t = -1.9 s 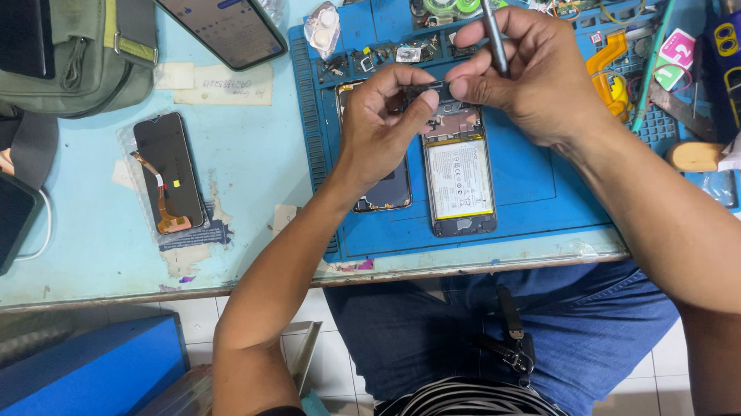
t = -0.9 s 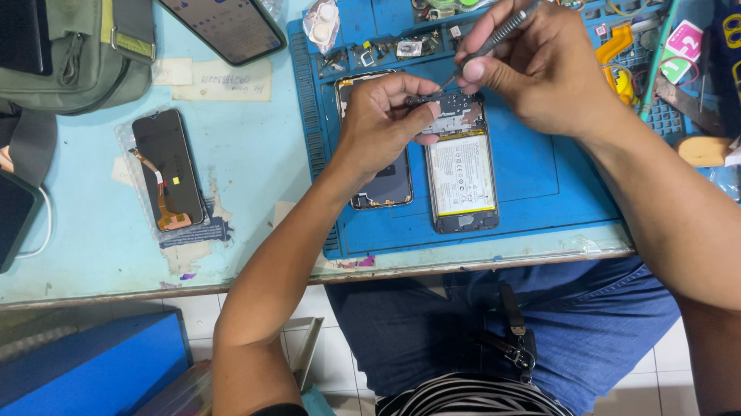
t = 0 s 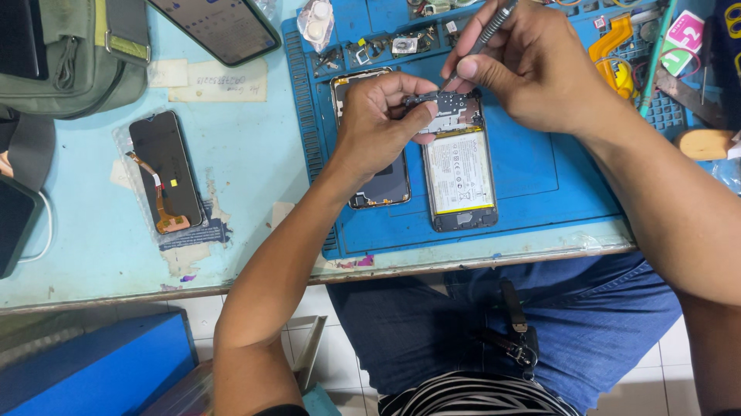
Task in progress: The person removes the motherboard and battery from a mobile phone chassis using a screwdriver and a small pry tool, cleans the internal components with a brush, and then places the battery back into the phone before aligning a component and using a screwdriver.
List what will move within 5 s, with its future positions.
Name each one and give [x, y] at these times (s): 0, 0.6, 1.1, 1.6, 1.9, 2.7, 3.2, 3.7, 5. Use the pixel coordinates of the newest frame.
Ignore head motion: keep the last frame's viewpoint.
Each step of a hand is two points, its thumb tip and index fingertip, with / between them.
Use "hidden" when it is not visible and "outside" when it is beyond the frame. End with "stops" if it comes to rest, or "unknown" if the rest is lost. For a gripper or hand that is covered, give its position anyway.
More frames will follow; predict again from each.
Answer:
silver screwdriver with red cap: [486, 38] [486, 25] [490, 38] [516, 21] [516, 24] [518, 24] [516, 26] [513, 16] [487, 50]
black and silver motherboard cover: [446, 111] [441, 111] [440, 116] [443, 105] [439, 103] [441, 105] [440, 107] [383, 75] hidden
left hand: [435, 106]/[436, 89] [435, 104]/[433, 97] [435, 97]/[438, 92] [414, 98]/[414, 83] [408, 95]/[409, 82] [408, 100]/[411, 87] [413, 104]/[414, 85] [359, 71]/[361, 49] [443, 178]/[418, 101]
right hand: [460, 65]/[463, 58] [468, 45]/[474, 40] [459, 100]/[496, 69] [474, 80]/[520, 49] [476, 78]/[516, 47] [478, 77]/[515, 42] [479, 81]/[516, 46] [498, 31]/[510, 6] [463, 119]/[470, 88]

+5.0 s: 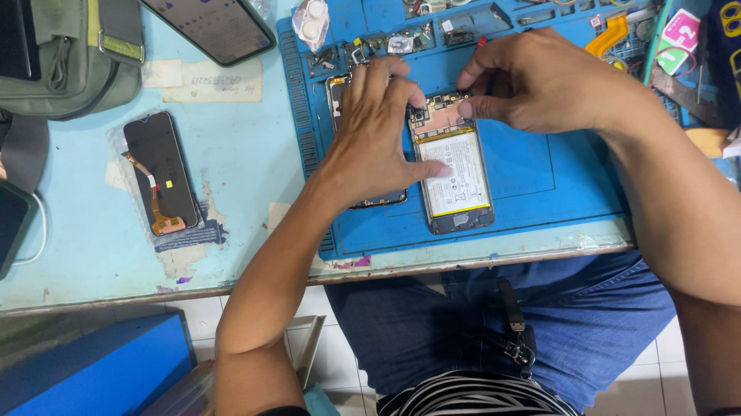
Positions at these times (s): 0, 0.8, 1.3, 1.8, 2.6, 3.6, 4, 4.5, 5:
silver screwdriver with red cap: [486, 49] [489, 47] [483, 49] [530, 170] stops
open phone chassis: [450, 162] [453, 165] [452, 163] [437, 113] [439, 118] [439, 124] [433, 121] [424, 113] [426, 116]
white phone battery with yellow edges: [453, 173] [453, 173] [453, 173] [434, 136] [435, 139] [439, 145] [434, 142] [422, 133] [424, 134]
left hand: [441, 178]/[416, 100] [443, 181]/[424, 97] [440, 209]/[427, 86] [450, 127]/[467, 80] [447, 131]/[457, 81] [454, 132]/[454, 68] [451, 126]/[455, 83] [371, 72]/[459, 82] [379, 71]/[459, 91]
right hand: [462, 118]/[468, 87] [471, 100]/[470, 90] [458, 92]/[479, 90] [485, 38]/[492, 5] [486, 66]/outside [463, 75]/[481, 8] [462, 83]/[469, 46] [478, 68]/[487, 27] [475, 88]/[456, 64]

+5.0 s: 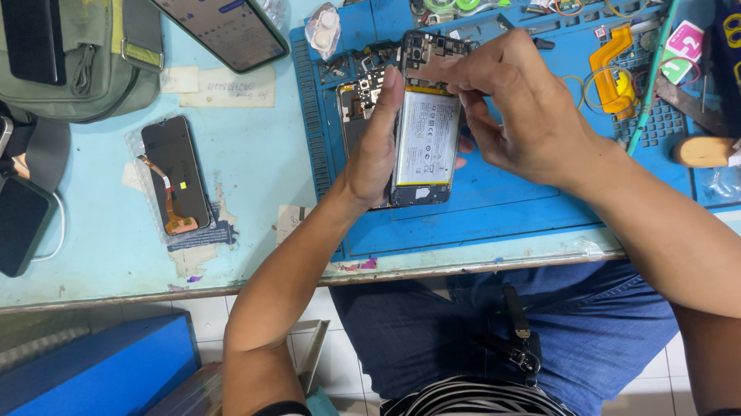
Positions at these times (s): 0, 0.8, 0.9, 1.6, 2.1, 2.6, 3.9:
open phone chassis: [430, 120] [438, 132] [443, 136] [433, 117] [446, 138] [421, 131] [438, 137]
white phone battery with yellow edges: [427, 138] [436, 151] [441, 154] [434, 136] [441, 155] [424, 145] [435, 155]
flat metal pry blade: [688, 106] [688, 106] [688, 106] [688, 106] [688, 106] [688, 106] [496, 196]
left hand: [384, 77]/[462, 97] [393, 84]/[475, 100] [399, 91]/[481, 102] [374, 74]/[468, 78] [386, 73]/[482, 95] [358, 70]/[451, 92] [381, 71]/[474, 95]
right hand: [477, 94]/[458, 71] [489, 88]/[467, 41] [495, 95]/[465, 35] [474, 99]/[475, 87] [463, 160]/[479, 116] [600, 137]/[604, 134] [517, 191]/[524, 187]

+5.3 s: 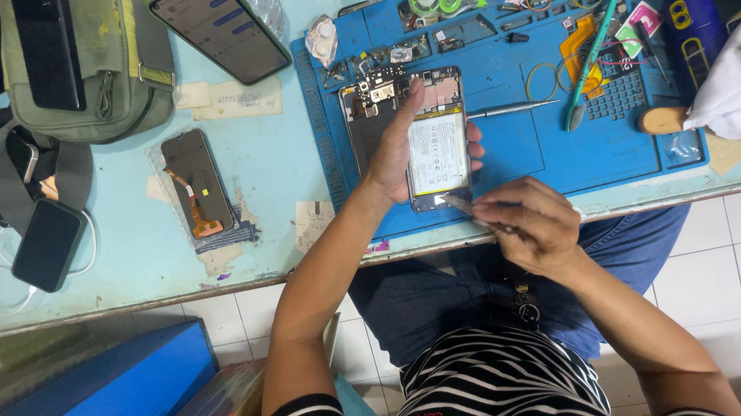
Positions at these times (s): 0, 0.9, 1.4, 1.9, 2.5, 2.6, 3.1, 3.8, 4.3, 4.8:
white phone battery with yellow edges: [438, 153] [455, 159] [526, 115] [520, 110] stops
flat metal pry blade: [463, 207] [477, 210] [586, 100] [560, 74] stops
left hand: [409, 86]/[466, 113] [455, 111]/[473, 113] [435, 90]/[448, 83] [422, 101]/[413, 87] [239, 46]/[216, 50] [244, 46]/[217, 37] [270, 54]/[221, 25] [239, 67]/[225, 41] [246, 66]/[228, 41] [257, 70]/[233, 41]
right hand: [479, 216]/[480, 209] [477, 207]/[486, 205] [592, 94]/[606, 95] [571, 85]/[619, 34] [562, 83]/[600, 51] [561, 78]/[599, 51] [563, 88]/[599, 52] [565, 87]/[602, 51] [562, 94]/[599, 53] [566, 95]/[600, 55]

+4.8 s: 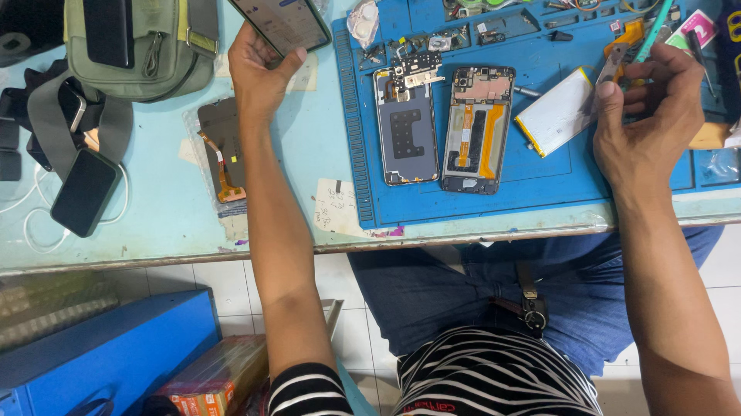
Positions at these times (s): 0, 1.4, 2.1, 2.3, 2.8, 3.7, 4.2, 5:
left hand: [303, 50]/[284, 19] [309, 47]/[281, 17] [309, 47]/[281, 16] [308, 48]/[282, 16] [309, 46]/[282, 16] [305, 49]/[282, 20] [290, 45]/[280, 21] [308, 36]/[283, 15]

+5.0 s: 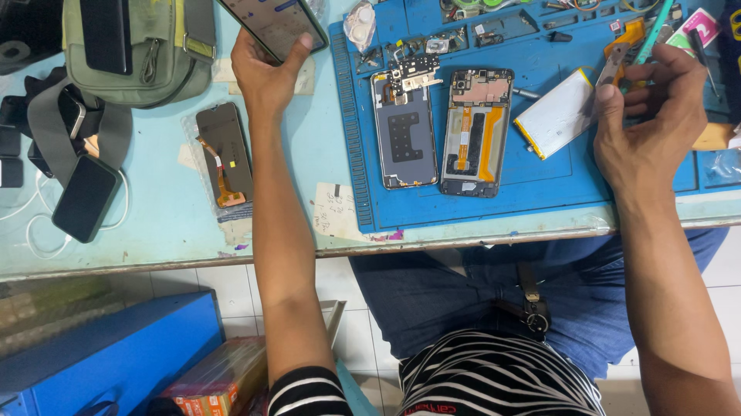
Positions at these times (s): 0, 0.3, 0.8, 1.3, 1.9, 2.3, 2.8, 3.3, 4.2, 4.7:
left hand: [307, 40]/[281, 19] [302, 51]/[282, 23] [296, 44]/[286, 28] [303, 44]/[286, 26] [301, 54]/[284, 26] [300, 50]/[285, 27] [301, 50]/[283, 23] [311, 51]/[279, 19] [317, 40]/[280, 15] [315, 51]/[278, 16]

